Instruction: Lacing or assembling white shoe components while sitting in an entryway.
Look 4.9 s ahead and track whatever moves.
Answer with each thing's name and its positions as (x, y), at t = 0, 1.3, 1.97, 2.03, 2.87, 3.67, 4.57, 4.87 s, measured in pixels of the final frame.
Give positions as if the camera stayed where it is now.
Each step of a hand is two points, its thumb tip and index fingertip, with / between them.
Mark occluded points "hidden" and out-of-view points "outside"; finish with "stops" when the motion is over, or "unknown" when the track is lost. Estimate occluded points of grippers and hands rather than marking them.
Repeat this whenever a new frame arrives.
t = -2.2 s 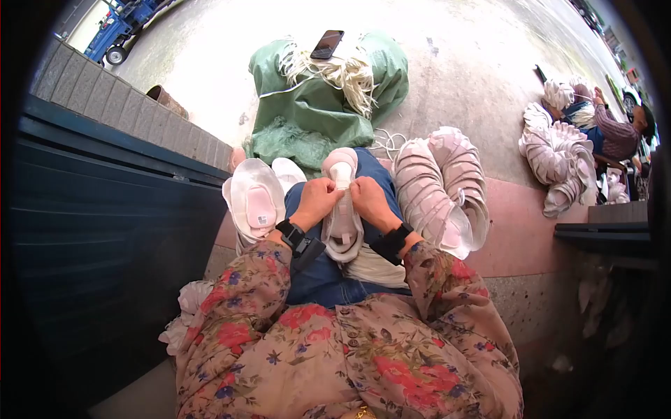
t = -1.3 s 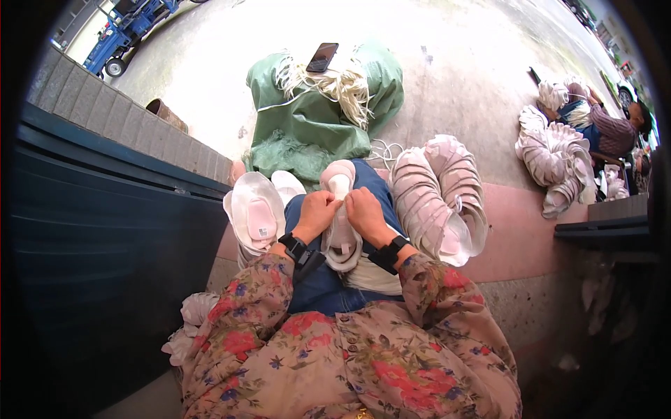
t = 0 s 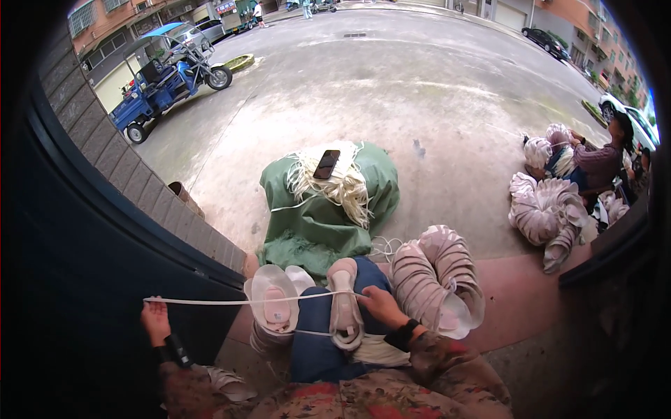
white shoelace: (283, 300) (348, 292) (342, 292) (341, 292) (345, 293) (346, 294) (338, 295) (339, 296)
left hand: (142, 299)/(147, 297) (345, 298)/(345, 301) (328, 298)/(327, 300) (328, 296)/(326, 298) (335, 299)/(335, 300) stops
right hand: (362, 298)/(365, 293) (360, 298)/(361, 299) (362, 295)/(360, 295) (361, 296)/(359, 295) (356, 299)/(356, 296) (361, 300)/(362, 298) (352, 303)/(350, 300) (353, 305)/(349, 301)

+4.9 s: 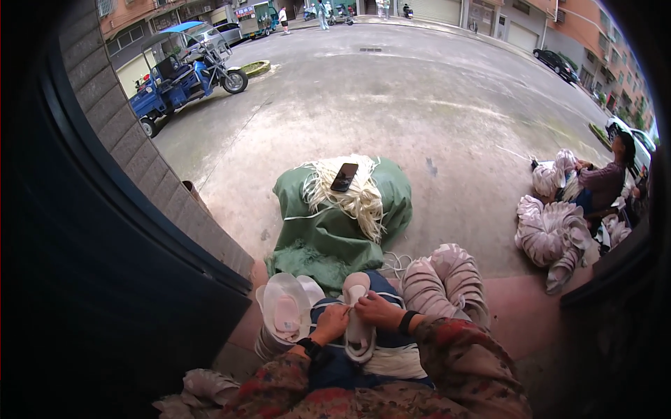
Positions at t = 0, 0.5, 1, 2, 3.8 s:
white shoelace: (352, 307) (353, 304) (350, 306) (364, 298) (448, 269)
left hand: (347, 314)/(349, 308) (348, 314)/(350, 309) (348, 313)/(351, 308) (362, 302)/(361, 300) (346, 303)/(347, 305)
right hand: (366, 317)/(362, 313) (354, 318)/(357, 314) (356, 317)/(356, 315) (368, 300)/(362, 298) (573, 160)/(563, 162)

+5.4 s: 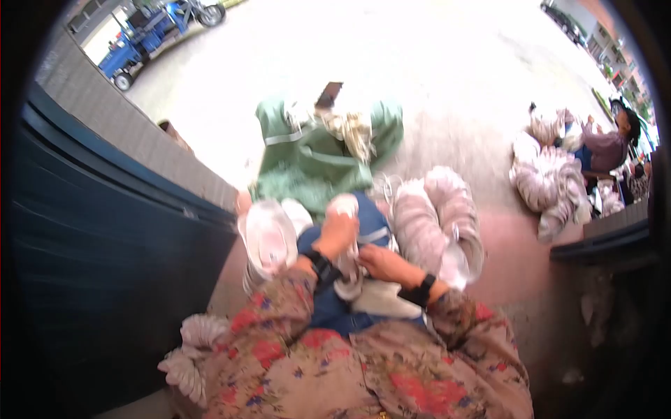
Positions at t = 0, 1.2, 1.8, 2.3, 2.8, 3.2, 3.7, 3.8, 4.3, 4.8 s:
pale pink shoe upper: (345, 247) (345, 248) (346, 249) (341, 251) (350, 246) (346, 268) (346, 268) (346, 268) (345, 250) (347, 252)
white shoelace: (367, 239) (381, 246) (374, 256) (375, 242) (398, 186) (433, 79) (407, 162) (416, 164) (443, 170) (451, 170)
left hand: (354, 227)/(352, 227) (357, 238)/(353, 234) (355, 242)/(351, 233) (338, 227)/(339, 227) (341, 237)/(342, 232) (385, 218)/(389, 196) (377, 168)/(389, 168) (352, 170)/(355, 170) (338, 239)/(337, 240) (343, 231)/(343, 229)
right hand: (361, 263)/(361, 261) (355, 282)/(349, 278) (351, 300)/(341, 297) (413, 172)/(395, 162) unknown

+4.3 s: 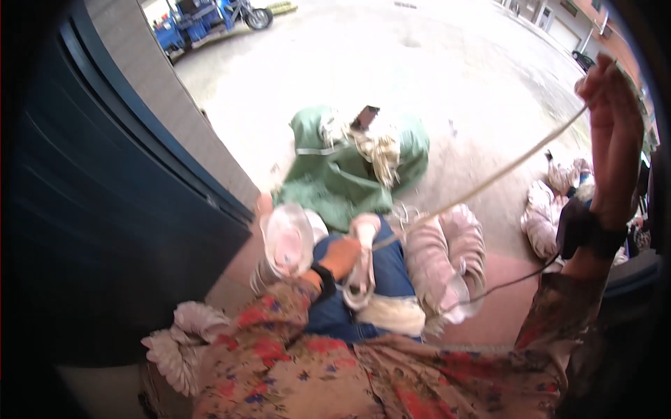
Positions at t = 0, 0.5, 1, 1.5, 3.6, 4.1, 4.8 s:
white shoelace: (467, 196) (474, 197) (479, 198) (480, 205) (439, 150) (384, 248) (362, 251)
left hand: (355, 251)/(354, 252) (361, 244)/(361, 242) (371, 249)/(371, 248) (376, 252)/(376, 249) (385, 247)/(390, 227) (178, 178)/(176, 185) (342, 258)/(343, 260)
right hand: (612, 77)/(590, 58) (590, 85)/(566, 71) (590, 91)/(566, 80) (589, 107)/(568, 97) unknown

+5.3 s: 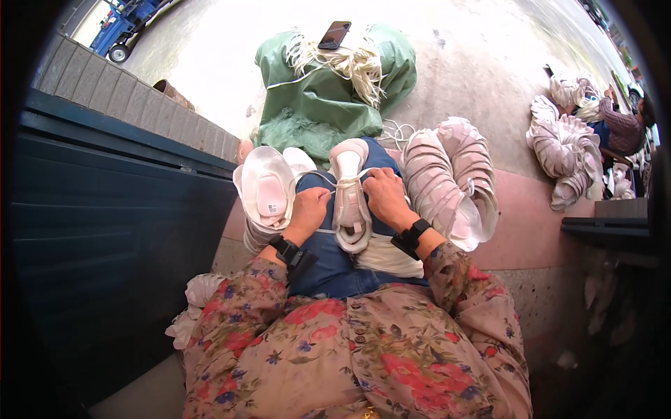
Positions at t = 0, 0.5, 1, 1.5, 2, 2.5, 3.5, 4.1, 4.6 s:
white shoelace: (348, 182) (351, 181) (349, 181) (349, 186) (358, 184) (352, 170) (372, 185) (344, 183) (399, 157)
left hand: (329, 194)/(328, 194) (338, 195)/(336, 194) (349, 206)/(337, 200) (335, 199)/(338, 195) (356, 188)/(353, 183) (344, 165)/(343, 154) (333, 181)/(339, 168) (326, 178)/(327, 167) (331, 177)/(332, 171)
right hand: (371, 191)/(368, 188) (363, 192)/(363, 192) (358, 198)/(368, 198) (366, 200)/(367, 196) (364, 196)/(361, 191) (353, 198)/(353, 192) (449, 161)/(444, 170) (348, 196)/(349, 192) (602, 69)/(607, 103)

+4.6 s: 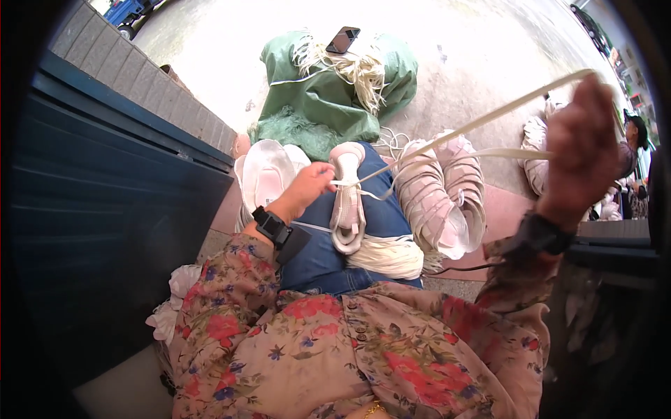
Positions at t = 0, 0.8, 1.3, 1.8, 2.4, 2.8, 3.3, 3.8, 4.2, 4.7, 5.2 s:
white shoelace: (404, 159) (354, 187) (347, 191) (343, 190) (346, 190) (348, 188) (366, 196) (359, 176) (396, 184) (441, 191) (357, 194)
left hand: (330, 176)/(331, 170) (161, 154)/(157, 166) (314, 192)/(317, 196) (323, 196)/(322, 197) (336, 199)/(329, 200) (330, 205)/(325, 198) (353, 198)/(350, 196) (350, 178)/(345, 176) (373, 189)/(370, 184) (337, 185)/(341, 175) (329, 187)/(332, 173)
right hand: (591, 95)/(593, 122) (566, 146)/(565, 152) (370, 201)/(369, 205) (361, 201)/(361, 199) (362, 202)/(363, 199) (369, 202)/(372, 201) (366, 206)/(366, 204) (361, 201)/(360, 197) (483, 150)/(484, 151) (623, 178)/(616, 159) (349, 210)/(344, 212)

